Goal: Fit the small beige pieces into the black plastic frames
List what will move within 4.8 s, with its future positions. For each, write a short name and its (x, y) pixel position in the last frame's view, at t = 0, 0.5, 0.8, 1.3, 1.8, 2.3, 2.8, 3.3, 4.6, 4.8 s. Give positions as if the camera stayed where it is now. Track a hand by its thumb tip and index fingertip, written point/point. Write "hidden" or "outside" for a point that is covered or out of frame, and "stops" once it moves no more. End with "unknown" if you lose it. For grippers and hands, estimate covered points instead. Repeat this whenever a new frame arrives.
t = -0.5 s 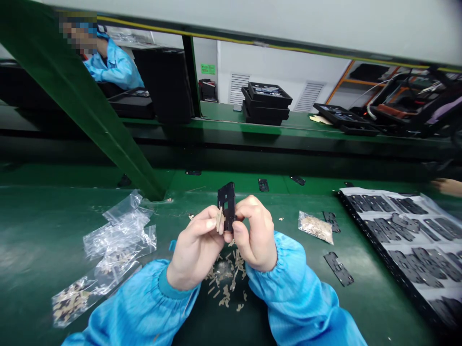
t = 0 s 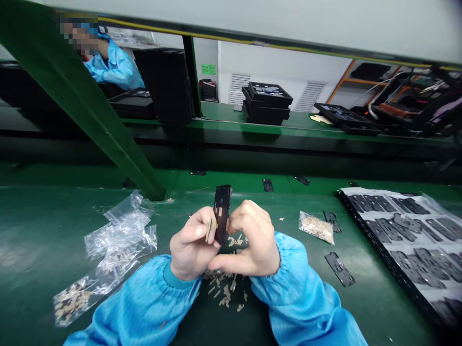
black plastic frame: (222, 212) (247, 172) (248, 185) (243, 191) stops
black plastic frame: (268, 185) (268, 185) (268, 185) (269, 180) (221, 185) (222, 189) (225, 192) (224, 192) (225, 197) (227, 197)
bunch of small beige strips: (211, 230) (202, 190) (208, 194) (217, 196) (223, 200) (222, 202) (224, 207) (223, 210) (218, 214) (219, 215)
left hand: (208, 227)/(207, 241) (203, 194)/(204, 201) (205, 193)/(205, 202) (217, 196)/(217, 206) (224, 203)/(226, 213) (224, 209)/(230, 214) (220, 207)/(223, 216) (215, 210)/(219, 219) (214, 210)/(211, 223) (215, 211)/(212, 224)
right hand: (208, 255)/(232, 239) (241, 187)/(243, 190) (248, 187)/(251, 183) (264, 175)/(266, 175) (233, 203)/(231, 202) (229, 207)/(222, 205) (233, 206)/(226, 209) (232, 212)/(225, 212) (230, 214)/(220, 216) (230, 215)/(223, 220)

